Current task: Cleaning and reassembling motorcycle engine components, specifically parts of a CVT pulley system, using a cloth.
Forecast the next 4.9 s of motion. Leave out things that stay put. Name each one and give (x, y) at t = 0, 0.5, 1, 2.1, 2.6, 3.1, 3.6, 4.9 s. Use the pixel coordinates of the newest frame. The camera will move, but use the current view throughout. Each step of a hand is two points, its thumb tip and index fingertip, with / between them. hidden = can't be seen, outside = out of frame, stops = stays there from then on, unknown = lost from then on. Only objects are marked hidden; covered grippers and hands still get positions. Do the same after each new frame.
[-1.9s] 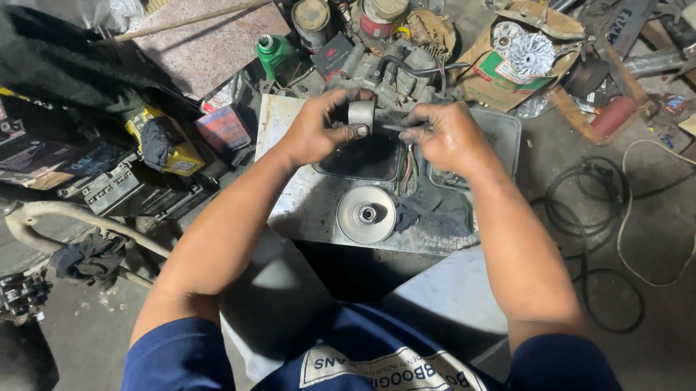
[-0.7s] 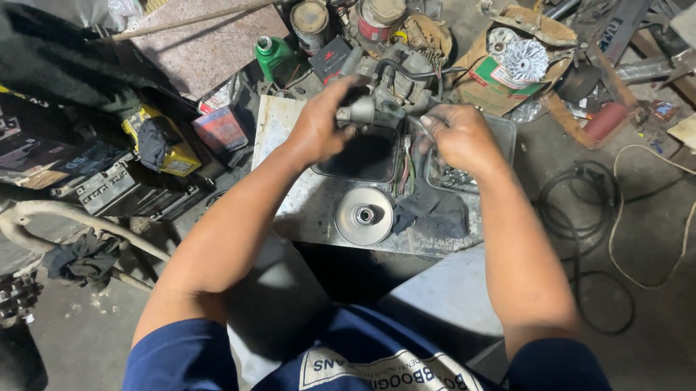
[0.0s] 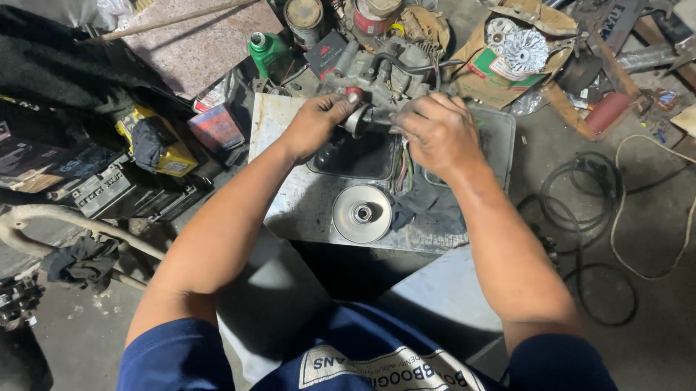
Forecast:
flanged metal sleeve: (357, 118) (357, 113) (356, 110) (358, 110) (367, 113) (368, 103) (357, 94) (344, 94)
green-handled toothbrush: (391, 127) (387, 124) (386, 130) (391, 113) (385, 111) (396, 97) (416, 89) (377, 109)
left hand: (360, 99)/(360, 116) (359, 96)/(361, 95) (363, 115)/(365, 89) (363, 133)/(359, 89) (378, 138)/(365, 92) (374, 128)/(356, 76) (366, 120)/(345, 68) (349, 114)/(321, 53)
right hand: (403, 122)/(398, 125) (394, 128)/(397, 128) (390, 133)/(389, 133) (399, 116)/(398, 112) (394, 114)/(395, 111) (405, 106)/(408, 103) (425, 98)/(433, 97) (384, 116)/(381, 119)

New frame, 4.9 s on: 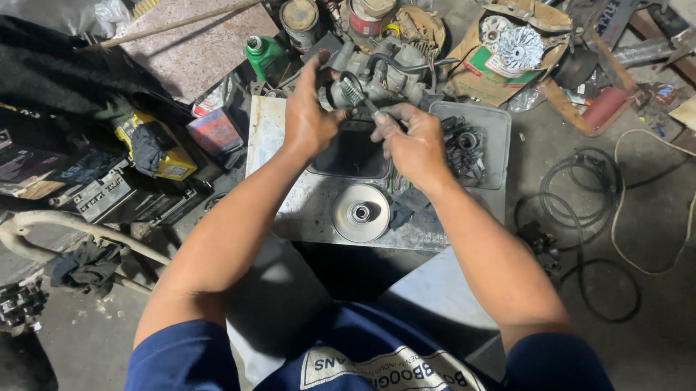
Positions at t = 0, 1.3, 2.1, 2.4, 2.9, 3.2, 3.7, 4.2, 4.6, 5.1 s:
flanged metal sleeve: (339, 95) (344, 106) (392, 164) (400, 179) (404, 177) (407, 164) (399, 144) (379, 142) (390, 146) (379, 145)
green-handled toothbrush: (372, 109) hidden hidden (401, 151) hidden hidden hidden hidden hidden hidden
dark grey cleaning cloth: (411, 206) (411, 206) (411, 206) (406, 212) (425, 203) (438, 187) (421, 152) (386, 148) (401, 141) (381, 141)
left hand: (345, 114)/(315, 54) (350, 131)/(338, 84) (385, 184)/(393, 147) (390, 199)/(399, 166) (395, 195)/(405, 155) (397, 185)/(405, 141) (391, 169)/(393, 119) (379, 164)/(384, 118) (383, 165)/(395, 122) (382, 151)/(386, 125)
right hand: (378, 115)/(376, 118) (367, 156)/(370, 155) (406, 211)/(399, 197) (408, 216)/(402, 207) (445, 194)/(445, 185) (478, 169)/(481, 157) (458, 133)/(466, 122) (395, 139)/(401, 129) (395, 139)/(404, 129) (390, 143)/(397, 127)

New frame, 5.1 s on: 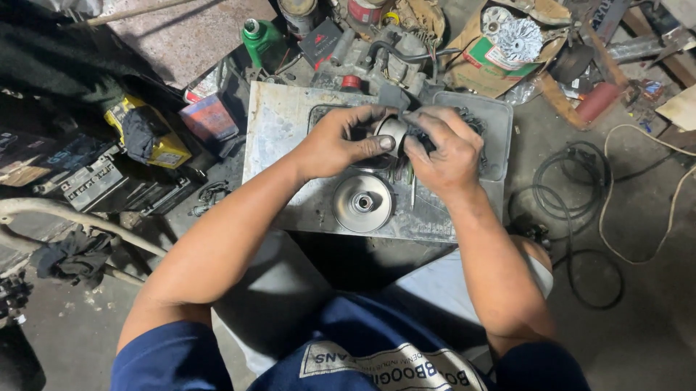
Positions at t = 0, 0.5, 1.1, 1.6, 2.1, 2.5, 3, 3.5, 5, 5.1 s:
flanged metal sleeve: (391, 135) (399, 142) (403, 142) (404, 148) (411, 146) (414, 152) (417, 155) (407, 156) stops
dark grey cleaning cloth: (411, 128) (395, 106) (417, 117) (396, 111) (386, 157) (383, 195) (398, 167) (422, 125) (429, 118) (421, 117)
left hand: (395, 141)/(398, 114) (400, 158)/(397, 120) (403, 155)/(403, 114) (402, 174)/(402, 119) (398, 190)/(391, 103) (387, 160)/(393, 154) (394, 183)/(408, 125) (399, 172)/(399, 132) (402, 163)/(393, 149) (401, 162)/(391, 147)
right hand: (403, 133)/(411, 117) (409, 148)/(405, 127) (414, 150)/(410, 129) (410, 152)/(415, 135) (412, 128)/(429, 128) (417, 134)/(430, 138) (432, 148)/(434, 140) (424, 174)/(412, 152) (420, 173)/(412, 151) (419, 171)/(413, 146)

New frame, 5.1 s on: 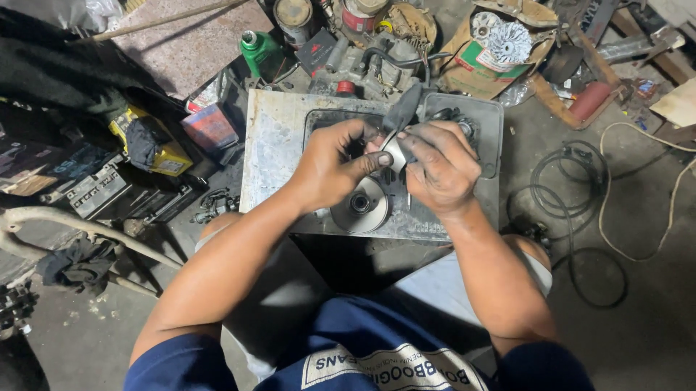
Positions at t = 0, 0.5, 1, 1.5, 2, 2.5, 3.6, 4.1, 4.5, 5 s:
flanged metal sleeve: (394, 152) (407, 145) (407, 149) (416, 144) (410, 147) (418, 146) (411, 146) (411, 148) (419, 151) (416, 150)
dark grey cleaning cloth: (402, 111) (394, 119) (423, 103) (396, 124) (414, 107) (392, 182) (399, 111) (387, 116) (385, 128) (385, 136)
left hand: (390, 157)/(380, 144) (395, 157)/(388, 150) (399, 154)/(389, 147) (395, 159)/(393, 151) (397, 153)/(392, 148) (404, 168)/(402, 156) (403, 165)/(397, 150) (400, 167)/(396, 156) (406, 177)/(407, 162) (398, 173)/(401, 160)
right hand: (405, 164)/(400, 141) (406, 139)/(417, 124) (416, 145)/(412, 134) (414, 125)/(424, 125) (422, 154)/(414, 132) (412, 134)/(425, 127) (427, 145)/(420, 129) (423, 157)/(416, 136) (412, 133)/(424, 132) (409, 135)/(424, 134)

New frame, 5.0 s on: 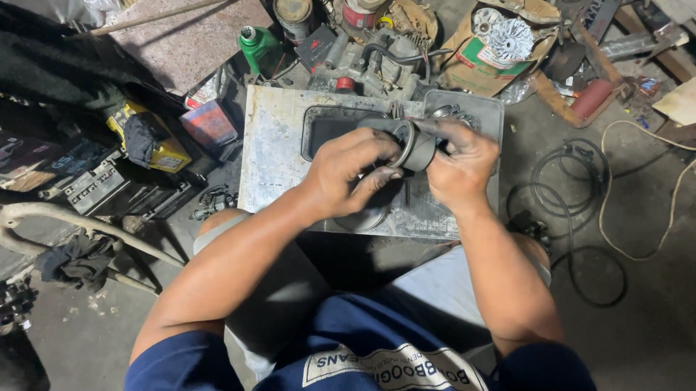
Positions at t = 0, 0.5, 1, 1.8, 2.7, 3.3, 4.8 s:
flanged metal sleeve: (414, 147) (410, 144) (368, 93) (389, 132) (403, 145) (392, 146) (394, 143)
dark grey cleaning cloth: (383, 133) (392, 190) (425, 134) (437, 120) (413, 177) (409, 161) (400, 111)
left hand: (395, 170)/(398, 156) (395, 169)/(398, 153) (355, 106)/(351, 102) (392, 156)/(373, 98) (398, 166)/(402, 113) (383, 157)/(385, 119) (383, 136)/(370, 105)
right hand: (408, 132)/(422, 131) (397, 140)/(408, 130) (455, 102)/(459, 102) (456, 98)/(461, 93) (420, 129)/(421, 125) (418, 132)/(423, 121) (415, 129)/(413, 119)

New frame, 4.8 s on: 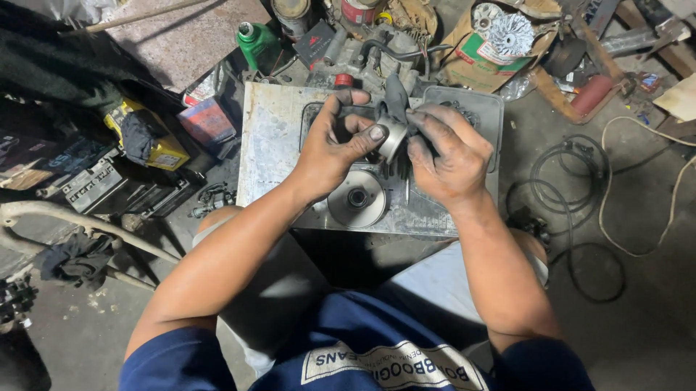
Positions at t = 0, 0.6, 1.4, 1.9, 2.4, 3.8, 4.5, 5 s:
flanged metal sleeve: (390, 139) (385, 135) (396, 125) (402, 128) (390, 117) (382, 136) (363, 157) (358, 189)
dark grey cleaning cloth: (396, 106) (397, 106) (406, 116) (403, 200) (443, 120) (461, 158) (440, 185) (445, 182)
left hand: (379, 132)/(366, 101) (376, 125)/(367, 105) (384, 135)/(369, 96) (390, 144)/(376, 103) (384, 140)/(365, 89) (381, 135)/(376, 117) (367, 177)/(362, 137) (363, 209)/(360, 164)
right hand: (412, 125)/(409, 115) (415, 121)/(406, 111) (402, 119)/(416, 114) (411, 152)/(409, 139) (457, 101)/(472, 97) (486, 135)/(503, 119) (441, 208)/(444, 189) (407, 206)/(407, 182)

